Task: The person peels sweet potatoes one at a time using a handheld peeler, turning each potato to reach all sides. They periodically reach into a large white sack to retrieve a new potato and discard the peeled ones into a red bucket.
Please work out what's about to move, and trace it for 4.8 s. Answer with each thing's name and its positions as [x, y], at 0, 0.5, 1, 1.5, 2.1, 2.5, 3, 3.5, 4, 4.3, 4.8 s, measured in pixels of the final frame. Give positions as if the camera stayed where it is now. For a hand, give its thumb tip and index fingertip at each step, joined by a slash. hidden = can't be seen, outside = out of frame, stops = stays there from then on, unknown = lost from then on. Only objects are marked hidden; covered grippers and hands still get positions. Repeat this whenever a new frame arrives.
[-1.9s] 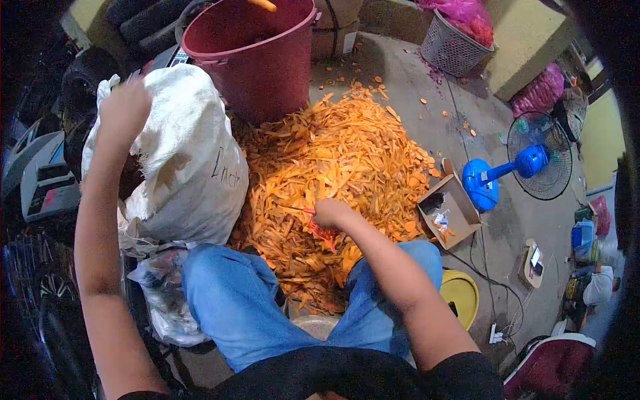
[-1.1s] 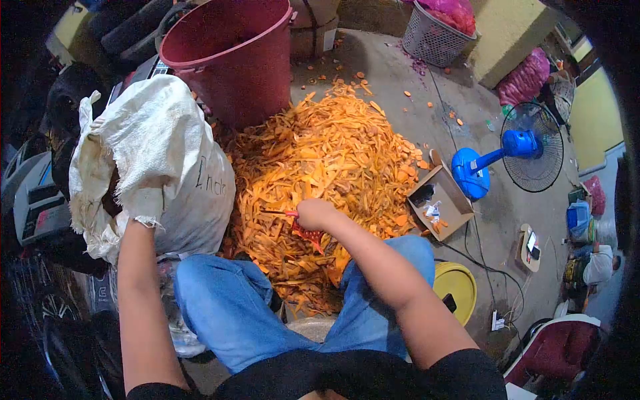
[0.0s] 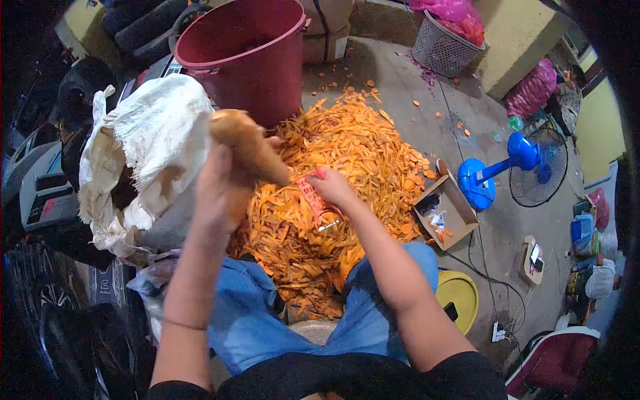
orange-red plastic peeler: [315, 200] [324, 179] [310, 190] [313, 195] [325, 177] [341, 165] [333, 168] [375, 153] [361, 150] [308, 180] [325, 164]
small red-handled knife: [318, 174] [340, 147] [309, 169] [307, 173] [348, 149] [370, 142] [363, 143] [399, 149] [384, 142] [333, 159] [356, 145]
tapered orange sweet potato: [250, 146] [283, 180] [277, 180] [283, 181] [280, 173] [304, 200] [304, 192] [319, 213] [319, 216] [305, 209] [307, 197]
left hand: [216, 146]/[247, 122] [261, 149]/[291, 159] [267, 148]/[290, 164] [271, 150]/[293, 168] [254, 154]/[271, 152] [300, 184]/[317, 191] [297, 177]/[313, 185] [312, 192]/[327, 202] [313, 197]/[328, 210] [298, 176]/[317, 183] [299, 179]/[317, 189]
right hand: [306, 182]/[310, 185] [328, 152]/[326, 160] [318, 176]/[316, 166] [315, 179]/[318, 174] [330, 155]/[324, 163] [353, 143]/[346, 151] [347, 143]/[339, 156] [391, 138]/[383, 149] [377, 133]/[372, 141] [330, 150]/[325, 155] [342, 142]/[335, 152]

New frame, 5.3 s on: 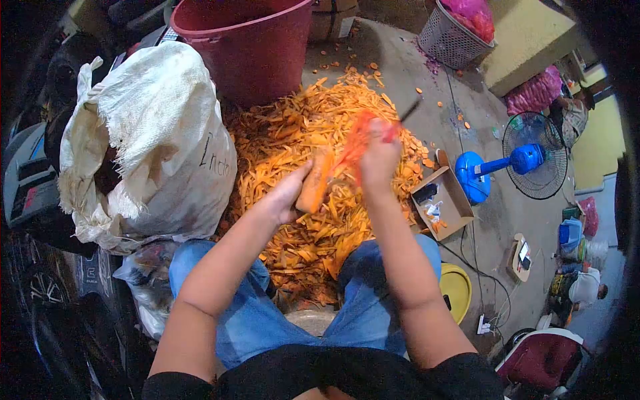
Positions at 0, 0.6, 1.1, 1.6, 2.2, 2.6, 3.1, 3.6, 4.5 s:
orange-red plastic peeler: [354, 143] [347, 144] [393, 135] [390, 134] [393, 133] [324, 163] [331, 160] [357, 143] [375, 135]
small red-handled knife: [398, 123] [387, 126] [431, 127] [419, 131] [422, 129] [354, 141] [367, 136] [400, 125] [406, 128]
tapered orange sweet potato: [315, 182] [315, 184] [333, 200] [335, 204] [340, 206] [320, 195] [319, 192] [322, 183] [332, 197]
left hand: [312, 162]/[330, 175] [310, 165]/[328, 176] [332, 186]/[343, 204] [328, 183]/[343, 204] [337, 188]/[349, 201] [311, 159]/[332, 170] [316, 164]/[333, 175] [316, 168]/[332, 180] [324, 176]/[339, 192]
right hand: [378, 120]/[369, 133] [367, 123]/[364, 131] [415, 121]/[402, 131] [413, 117]/[404, 126] [415, 119]/[409, 126] [342, 133]/[345, 149] [357, 130]/[351, 138] [382, 121]/[372, 127] [399, 115]/[387, 126]

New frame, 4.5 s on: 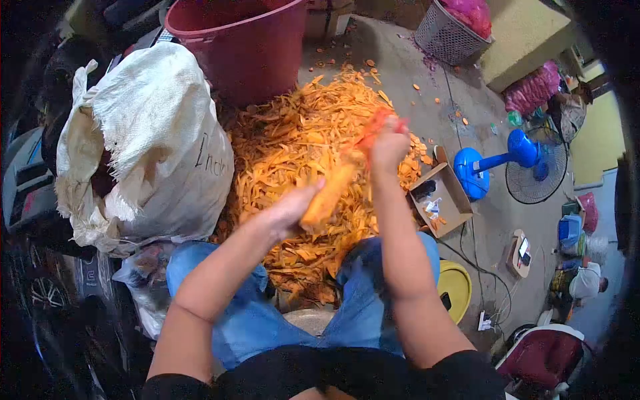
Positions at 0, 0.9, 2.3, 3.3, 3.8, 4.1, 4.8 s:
orange-red plastic peeler: [371, 132] [357, 137] [324, 156] [369, 147] [328, 196] [332, 209] [331, 196]
small red-handled knife: [402, 125] [399, 117] [356, 127] [402, 117] [330, 164] [328, 176] [341, 141]
tapered orange sweet potato: [328, 196] [314, 180] [315, 190] [303, 164] [300, 160] [308, 171] [299, 163]
left hand: [319, 175]/[335, 191] [303, 167]/[324, 175] [310, 159]/[330, 169] [310, 185]/[307, 167] [296, 178]/[290, 155] [320, 189]/[315, 161] [295, 173]/[295, 156]
right hand: [395, 112]/[383, 123] [380, 115]/[371, 131] [345, 127]/[342, 139] [384, 116]/[380, 129] [323, 171]/[327, 176] [322, 186]/[326, 191] [324, 149]/[317, 154]

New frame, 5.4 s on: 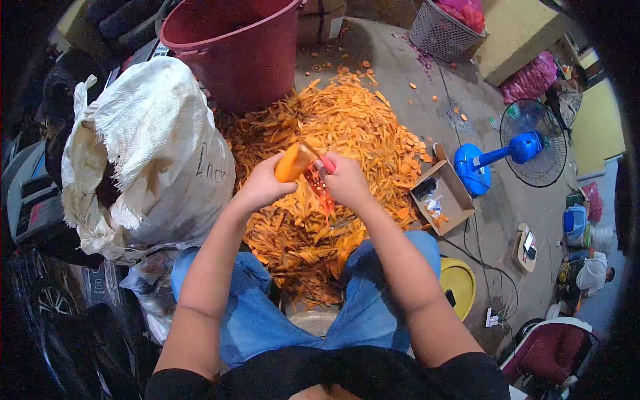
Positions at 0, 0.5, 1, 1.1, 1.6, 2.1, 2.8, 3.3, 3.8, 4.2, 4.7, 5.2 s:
orange-red plastic peeler: [320, 191] [319, 197] [324, 225] [325, 229] [324, 226] [323, 226] [322, 224] [322, 228] [322, 208] [334, 191] [340, 153] [352, 132]
small red-handled knife: [322, 158] [316, 167] [327, 184] [324, 187] [307, 204] [303, 204] [302, 200] [302, 202] [313, 189] [339, 167] [373, 121] [376, 124]
tapered orange sweet potato: [292, 163] [293, 169] [325, 209] [311, 194] [207, 3] hidden hidden hidden hidden hidden hidden hidden
large thick orange sweet potato: hidden hidden hidden hidden hidden hidden hidden hidden [57, 181] [308, 173] [303, 183] [318, 203]
left hand: [296, 188]/[297, 162] [298, 189]/[299, 171] [321, 238]/[332, 211] [316, 217]/[317, 189] [186, 14]/outside [125, 168]/[128, 162] [161, 169]/[157, 164] [150, 181]/[149, 178] [53, 222]/[97, 158] [276, 185]/[324, 180] [291, 164]/[312, 171] [309, 182]/[326, 193]
right hand: [320, 169]/[325, 169] [322, 176]/[323, 171] [320, 199]/[322, 197] [314, 213]/[316, 211] [321, 213]/[323, 210] [319, 212]/[322, 210] [319, 210]/[321, 208] [316, 211]/[320, 208] [319, 198]/[323, 196] [336, 173]/[341, 175] [352, 125]/[345, 135] [370, 115]/[366, 122]

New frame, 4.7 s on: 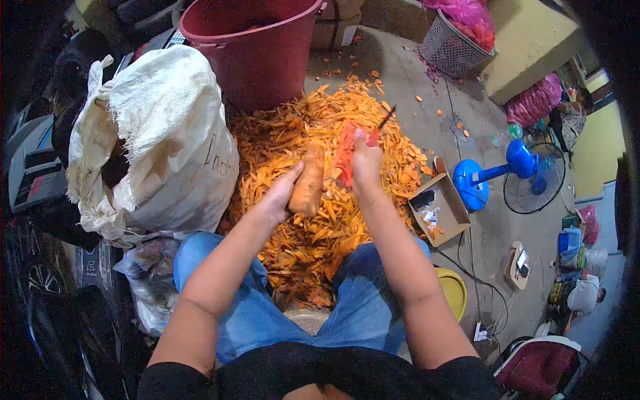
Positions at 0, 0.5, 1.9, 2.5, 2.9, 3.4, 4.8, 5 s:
orange-red plastic peeler: [346, 155] [358, 137] [363, 138] [349, 145] [373, 137] [367, 138] [311, 174] [361, 138]
small red-handled knife: [379, 128] [382, 130] [398, 123] [384, 128] [398, 132] [392, 130] [337, 154] [383, 130]
large thick orange sweet potato: [308, 181] [320, 201] [314, 195] [311, 188] [328, 210] [326, 208] [309, 201] [324, 205]
left hand: [298, 162]/[317, 170] [314, 180]/[329, 193] [311, 175]/[326, 187] [306, 171]/[325, 184] [319, 187]/[329, 200] [319, 185]/[331, 200] [305, 168]/[322, 180] [320, 183]/[333, 195]
right hand: [359, 130]/[352, 138] [377, 122]/[373, 128] [379, 122]/[373, 129] [368, 126]/[364, 134] [386, 122]/[381, 130] [384, 123]/[379, 132] [325, 147]/[328, 155] [378, 121]/[372, 131]

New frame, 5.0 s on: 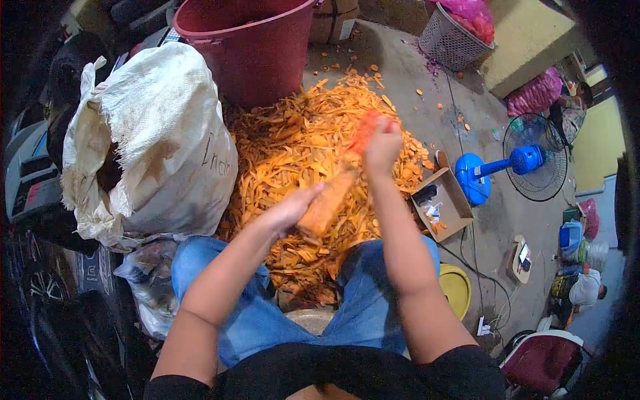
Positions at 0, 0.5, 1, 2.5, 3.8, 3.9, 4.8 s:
orange-red plastic peeler: [364, 134] [341, 145] [323, 164] [387, 132] [344, 140] [337, 144] [325, 150]
small red-handled knife: [387, 125] [368, 132] [353, 144] [422, 119] [380, 118] [373, 119] [362, 121]
large thick orange sweet potato: [328, 204] [322, 199] [311, 197] [320, 193] [309, 181] [308, 178] [310, 189]
left hand: [323, 182]/[336, 194] [321, 173]/[336, 187] [307, 167]/[326, 177] [317, 178]/[333, 192] [305, 165]/[319, 173] [297, 163]/[319, 172] [301, 169]/[320, 179]
right hand: [382, 116]/[376, 126] [360, 127]/[360, 132] [343, 138]/[341, 147] [405, 119]/[399, 128] [363, 118]/[359, 131] [353, 120]/[345, 131] [342, 124]/[338, 135]

